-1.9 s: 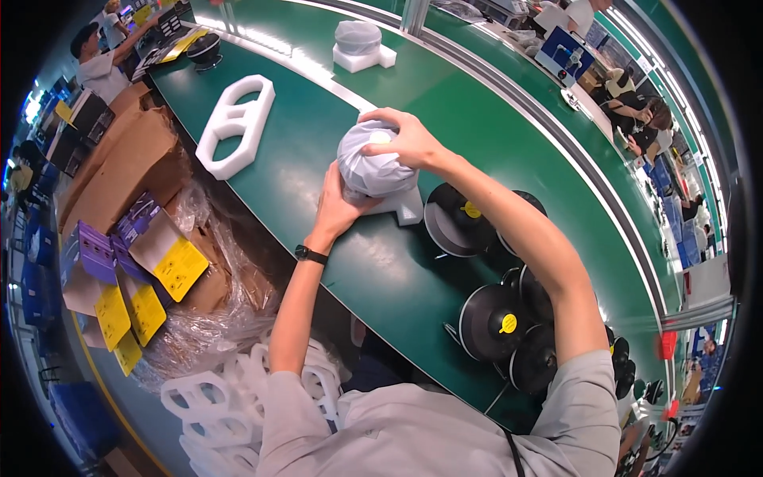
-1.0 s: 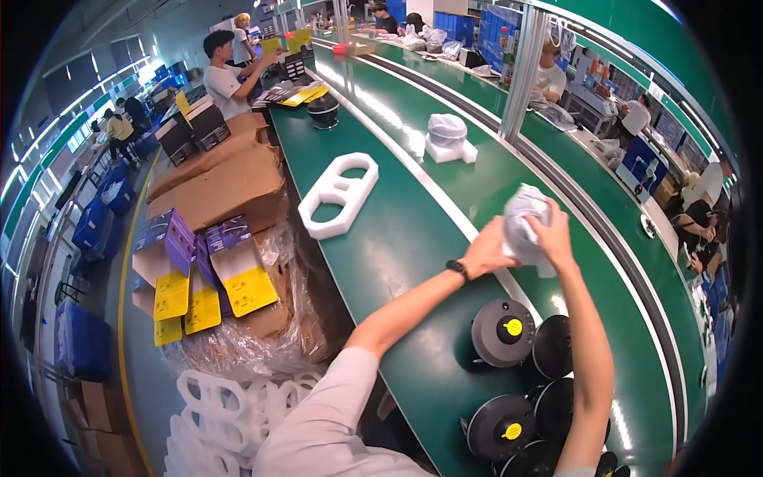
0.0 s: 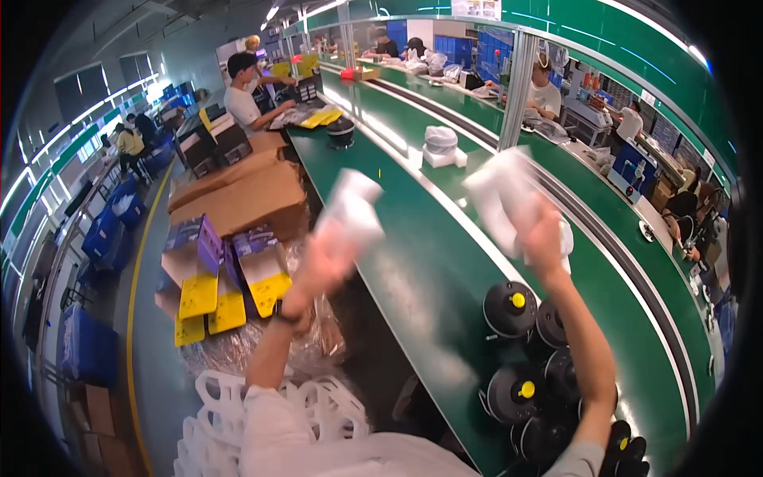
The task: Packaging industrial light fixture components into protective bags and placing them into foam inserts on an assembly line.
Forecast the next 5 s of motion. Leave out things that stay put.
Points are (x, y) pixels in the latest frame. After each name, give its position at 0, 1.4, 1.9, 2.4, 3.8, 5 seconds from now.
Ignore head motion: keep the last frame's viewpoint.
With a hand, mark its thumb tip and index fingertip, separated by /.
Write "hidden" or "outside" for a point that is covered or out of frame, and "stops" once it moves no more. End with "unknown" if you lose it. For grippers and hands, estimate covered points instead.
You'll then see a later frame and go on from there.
white foam ring insert: (349, 215) (410, 243) stops
white foam ring insert: (505, 197) (466, 247) stops
white protective bag: hidden hidden hidden hidden (603, 455) (535, 451)
left hand: (345, 245)/(345, 237) (506, 368)/(517, 352) (506, 404)/(504, 361) outside/(518, 456) (610, 455)/(611, 454) (522, 412)/(524, 408)
right hand: (512, 223)/(517, 207) outside (604, 460)/(641, 438) unknown

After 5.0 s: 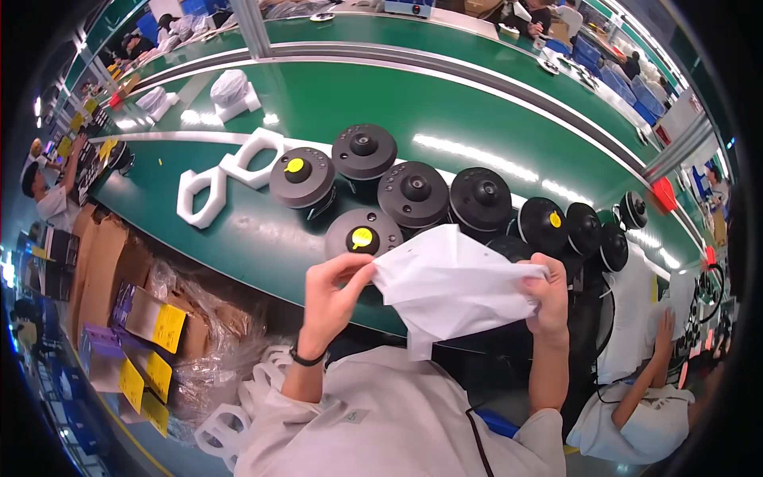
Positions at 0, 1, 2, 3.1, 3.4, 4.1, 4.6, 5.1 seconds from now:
white protective bag: (453, 286) (332, 111) (309, 163) (284, 150) (285, 167) (290, 171) (283, 172) (264, 164)
black fixture with yellow tag: (303, 179) (303, 179) (303, 179) (303, 179) (303, 179) (303, 179) (297, 186) (284, 177)
left hand: (371, 268)/(372, 261) (240, 142)/(255, 120) (275, 174)/(272, 169) (265, 206)/(256, 178) (278, 223)/(282, 209) (294, 224)/(278, 199) (316, 225)/(295, 190) (297, 209)/(280, 184)
right hand: (520, 282)/(522, 284) (399, 136)/(395, 130) (353, 196)/(347, 189) (339, 161)/(327, 144) (343, 179)/(341, 172) (349, 217)/(354, 213) (291, 217)/(316, 147) (276, 200)/(291, 145)

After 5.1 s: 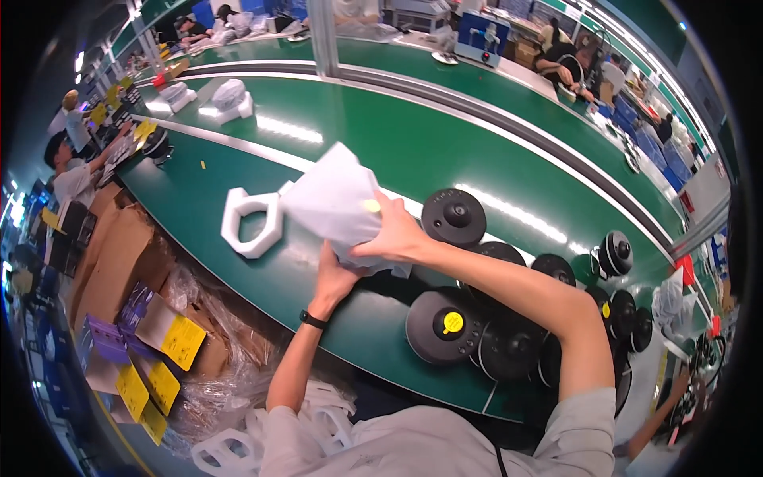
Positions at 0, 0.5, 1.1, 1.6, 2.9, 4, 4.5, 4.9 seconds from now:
white protective bag: (340, 205) (418, 188) (581, 297) (572, 323) (604, 300) (623, 317) (615, 364) (661, 315)
black fixture with yellow tag: (364, 227) (422, 227) (617, 291) (588, 337) (637, 329) (634, 350) (638, 371) hidden
left hand: (371, 265)/(355, 232) (345, 233)/(334, 159) (618, 209)/(601, 186) (642, 257)/(631, 256) (627, 228)/(612, 235) (630, 333)/(646, 304) (669, 332)/(693, 327) unknown
right hand: (355, 253)/(376, 192) (480, 179)/(411, 174) (638, 270)/(598, 222) (583, 302)/(556, 274) (627, 328)/(606, 282) (617, 329)/(606, 297) (605, 348)/(598, 320) (631, 316)/(598, 281)

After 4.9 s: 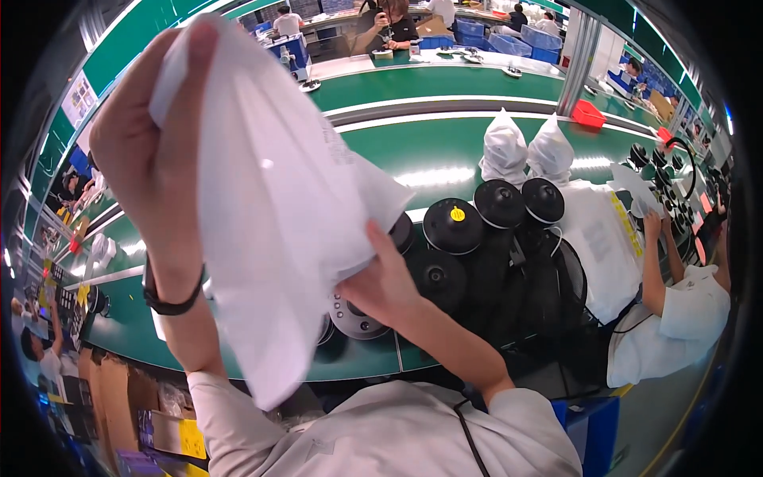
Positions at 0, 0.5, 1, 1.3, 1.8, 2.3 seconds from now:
white protective bag: (286, 215) (150, 326) (246, 357) (261, 338) (281, 346) (210, 357)
black round fixture: (332, 173) (332, 173) (318, 182) (349, 142) (628, 208) (613, 238)
left hand: (190, 47)/(213, 64) (64, 205)/(75, 188) (190, 79)/(203, 70) (225, 61)/(236, 54) (263, 96)/(271, 89) (107, 294)/(111, 285)
right hand: (371, 218)/(329, 214) (315, 230)/(311, 208) (306, 207)/(309, 159) (341, 181)/(336, 111) (614, 211)/(647, 196) (598, 189)/(615, 161)

